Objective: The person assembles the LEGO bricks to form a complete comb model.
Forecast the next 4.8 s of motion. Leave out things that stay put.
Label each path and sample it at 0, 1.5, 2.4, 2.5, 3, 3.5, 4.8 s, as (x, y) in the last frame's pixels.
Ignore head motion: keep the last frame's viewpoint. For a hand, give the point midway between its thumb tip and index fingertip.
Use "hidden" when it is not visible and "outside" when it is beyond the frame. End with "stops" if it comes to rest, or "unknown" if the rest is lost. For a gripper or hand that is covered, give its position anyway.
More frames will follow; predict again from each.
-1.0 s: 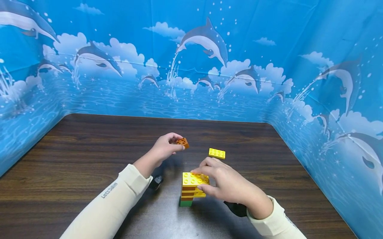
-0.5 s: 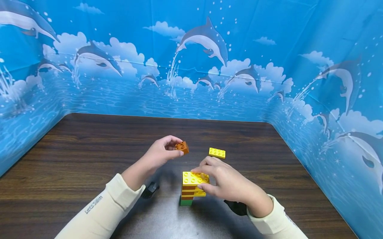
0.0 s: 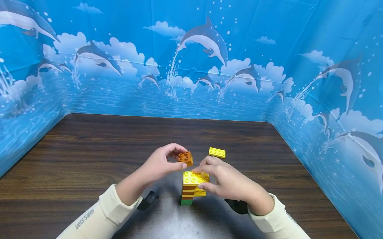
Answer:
orange square LEGO brick: (186, 159) (188, 175) stops
left hand: (182, 159) (186, 176) stops
right hand: (191, 180) (191, 180) (190, 177) (189, 176) (188, 174) (188, 174) (203, 149)

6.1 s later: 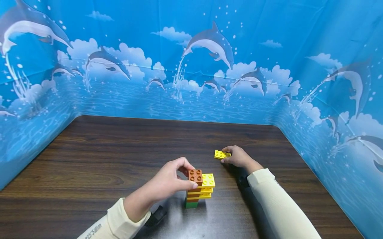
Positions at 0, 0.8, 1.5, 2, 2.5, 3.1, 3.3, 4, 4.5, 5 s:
yellow flat LEGO plate: (223, 155) (221, 153) (213, 150) (210, 161) (208, 169) (204, 173) stops
right hand: (218, 156) (217, 154) (208, 152) (204, 163) (203, 171) (200, 174) stops

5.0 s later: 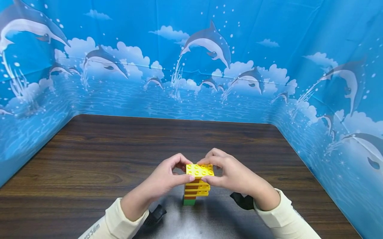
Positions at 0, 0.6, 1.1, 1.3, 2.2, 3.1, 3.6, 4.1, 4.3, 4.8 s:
orange square LEGO brick: hidden hidden hidden hidden (192, 181) (192, 181) (193, 179) (192, 165) (192, 162) (190, 155)
yellow flat LEGO plate: (200, 171) (200, 171) (200, 171) (200, 171) (200, 171) (200, 171) (200, 169) (198, 156) (197, 153) (196, 148)
yellow and orange LEGO comb with green handle: (194, 189) (194, 189) (194, 189) (194, 189) (194, 189) (194, 189) (194, 188) (195, 182) (195, 179) (193, 175)
left hand: (189, 172) (189, 172) (189, 171) (189, 171) (183, 178) (183, 186) (184, 185) (184, 178) (183, 176) (182, 170)
right hand: (196, 173) (196, 173) (196, 174) (195, 173) (204, 179) (201, 187) (200, 186) (199, 176) (199, 173) (199, 168)

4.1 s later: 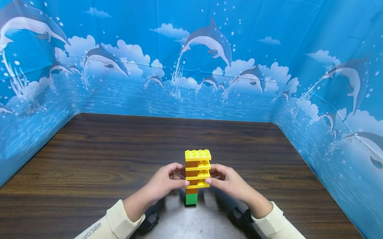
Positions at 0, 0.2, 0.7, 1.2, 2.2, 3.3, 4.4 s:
orange square LEGO brick: (192, 164) (192, 161) (191, 154) (191, 150) (190, 148) (189, 150) hidden
yellow flat LEGO plate: (198, 155) (197, 152) (197, 146) (196, 145) (195, 144) (194, 147) hidden
yellow and orange LEGO comb with green handle: (195, 181) (195, 178) (194, 174) (194, 172) (193, 170) (192, 170) hidden
left hand: (184, 177) (184, 175) (183, 169) (183, 167) stops
right hand: (200, 175) (199, 172) (200, 167) (199, 164) stops

